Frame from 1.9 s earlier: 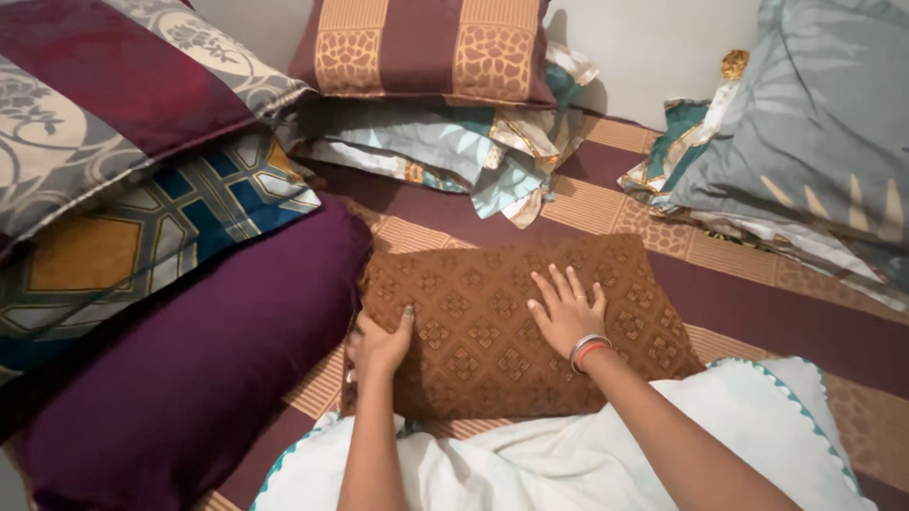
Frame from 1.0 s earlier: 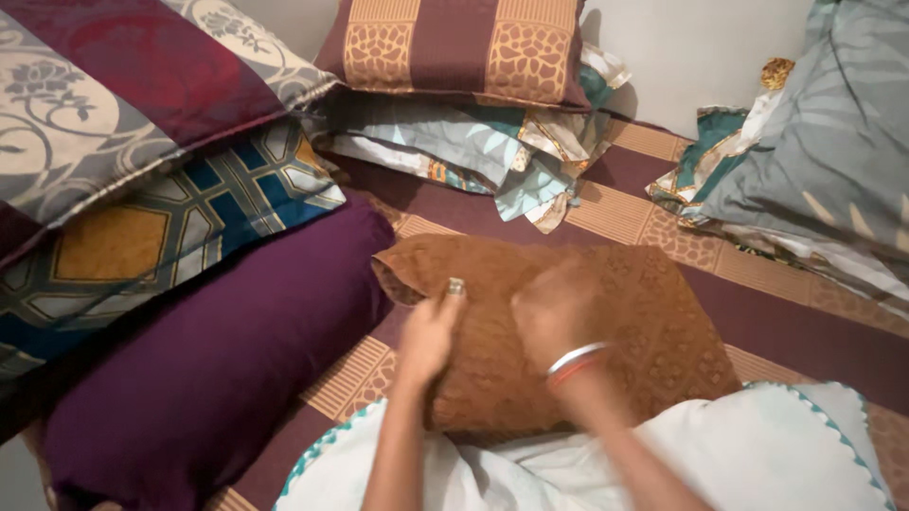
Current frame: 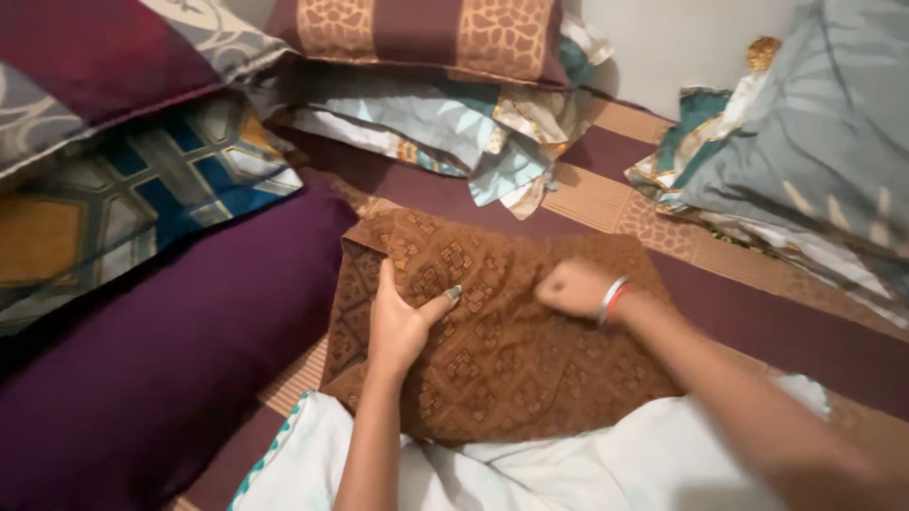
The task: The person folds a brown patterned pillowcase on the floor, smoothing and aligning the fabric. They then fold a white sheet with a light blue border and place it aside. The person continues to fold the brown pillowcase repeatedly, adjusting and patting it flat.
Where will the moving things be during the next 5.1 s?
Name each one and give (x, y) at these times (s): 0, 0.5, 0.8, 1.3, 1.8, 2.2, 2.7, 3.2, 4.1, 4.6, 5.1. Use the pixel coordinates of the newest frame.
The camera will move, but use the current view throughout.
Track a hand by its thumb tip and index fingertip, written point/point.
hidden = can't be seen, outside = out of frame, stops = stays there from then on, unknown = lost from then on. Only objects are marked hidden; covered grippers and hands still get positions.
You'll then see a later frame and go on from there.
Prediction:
brown patterned pillow: (504, 329) (502, 332) (507, 326) (507, 328) (508, 334) (510, 333) (520, 343) (620, 271) (514, 310) (506, 313) (515, 312)
left hand: (454, 293)/(413, 254) (471, 308)/(435, 257) (445, 310)/(414, 261) (438, 292)/(405, 256) (414, 272)/(380, 266) (410, 300)/(379, 275) (418, 329)/(374, 293) (416, 259)/(434, 216) (406, 238)/(366, 232) (426, 309)/(430, 323) (455, 345)/(443, 355)
right hand: (540, 283)/(556, 296) (532, 254)/(548, 260) (662, 151)/(660, 168) (588, 136)/(598, 153) (468, 275)/(479, 297) (451, 285)/(461, 204) (501, 311)/(510, 246) (755, 230)/(798, 110) (604, 255)/(611, 233) (578, 290)/(568, 289) (585, 291)/(595, 288)

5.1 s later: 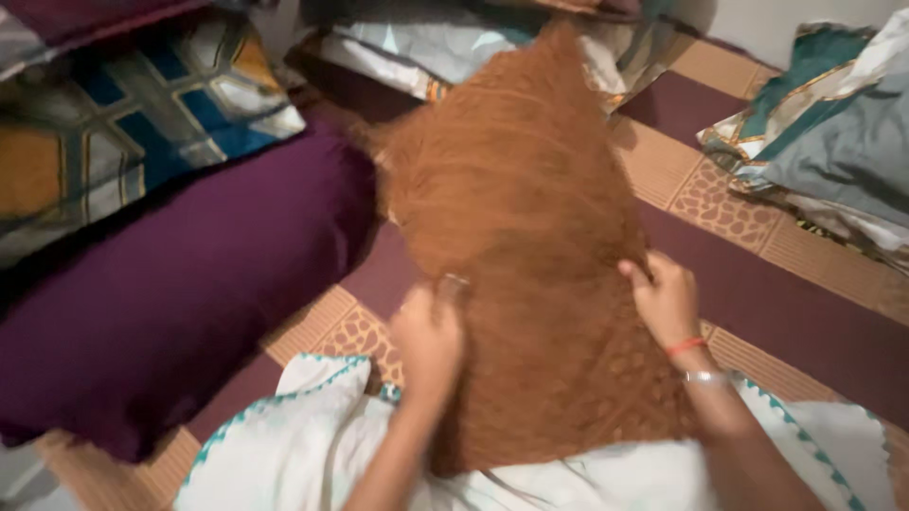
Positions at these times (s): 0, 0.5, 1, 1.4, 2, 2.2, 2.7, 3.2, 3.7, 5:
brown patterned pillow: (533, 270) (530, 263) (539, 253) (556, 228) (576, 264) (555, 210) (763, 475) (530, 295) (539, 269) (506, 264)
left hand: (461, 296)/(447, 304) (437, 266)/(430, 270) (450, 268)/(432, 284) (457, 214)/(424, 254) (523, 390)/(481, 269) (381, 172)/(427, 88) unknown
right hand: (617, 257)/(630, 256) (623, 248)/(639, 246) (644, 277)/(651, 265) (695, 220)/(714, 232) (717, 352)/(723, 251) (809, 275)/(797, 179) unknown

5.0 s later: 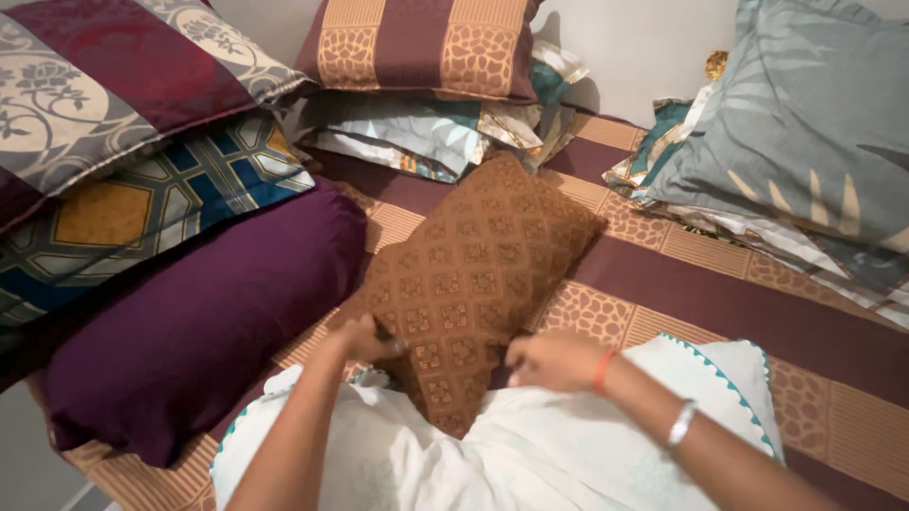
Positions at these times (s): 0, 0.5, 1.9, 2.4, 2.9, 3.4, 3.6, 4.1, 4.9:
brown patterned pillow: (472, 284) (478, 269) (585, 250) (649, 54) (461, 266) (460, 260) (451, 271) (500, 281) (488, 298)
left hand: (401, 352)/(372, 313) (387, 306)/(346, 298) outside outside (159, 141)/(121, 114) (453, 269)/(415, 234) (433, 268)/(418, 248) (425, 240)/(426, 226) (450, 215)/(437, 198)
right hand: (512, 380)/(511, 354) (454, 386)/(483, 331) (768, 37)/(724, 35) outside (441, 92)/(429, 94) (538, 237)/(573, 211) (549, 251)/(575, 242) (590, 210)/(598, 217) (515, 258)/(514, 236)

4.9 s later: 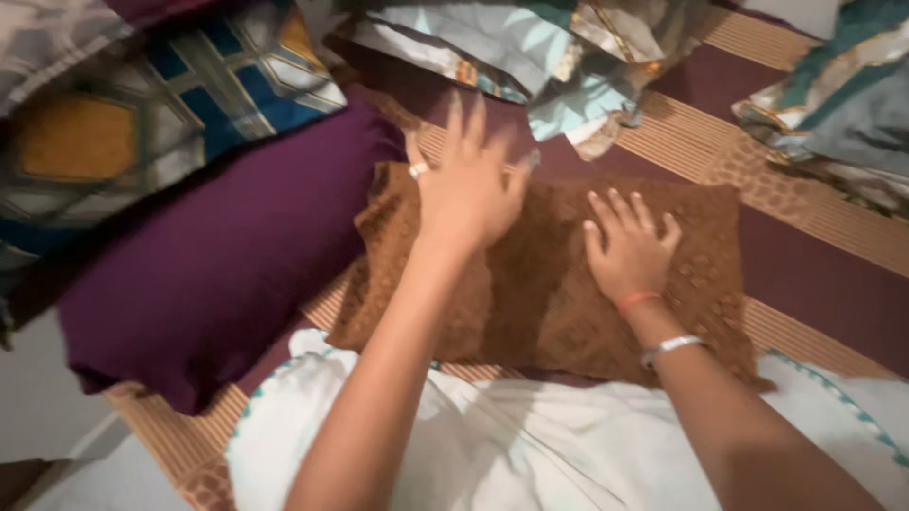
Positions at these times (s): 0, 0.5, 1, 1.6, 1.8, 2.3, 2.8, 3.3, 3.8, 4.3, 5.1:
brown patterned pillow: (547, 277) (543, 269) (528, 276) (530, 272) (517, 289) (529, 270) (533, 271) (546, 278) (551, 277) (568, 254) (560, 274)
left hand: (517, 168)/(499, 138) (443, 97)/(428, 85) (503, 116)/(459, 64) (559, 206)/(544, 174) (559, 205)/(543, 178) (562, 204)/(547, 173) (605, 292)/(608, 237) (575, 260)/(572, 227) (471, 274)/(441, 233) (393, 219)/(401, 218) (386, 188)/(386, 189)
right hand: (591, 227)/(593, 196) (590, 217)/(589, 189) (588, 217)/(588, 190) (822, 84)/(842, 31) (629, 221)/(636, 202) (633, 254)/(664, 220) (648, 250)/(669, 219) (628, 275)/(659, 237) (546, 266)/(556, 220) (485, 257)/(488, 208) (409, 207)/(403, 178)

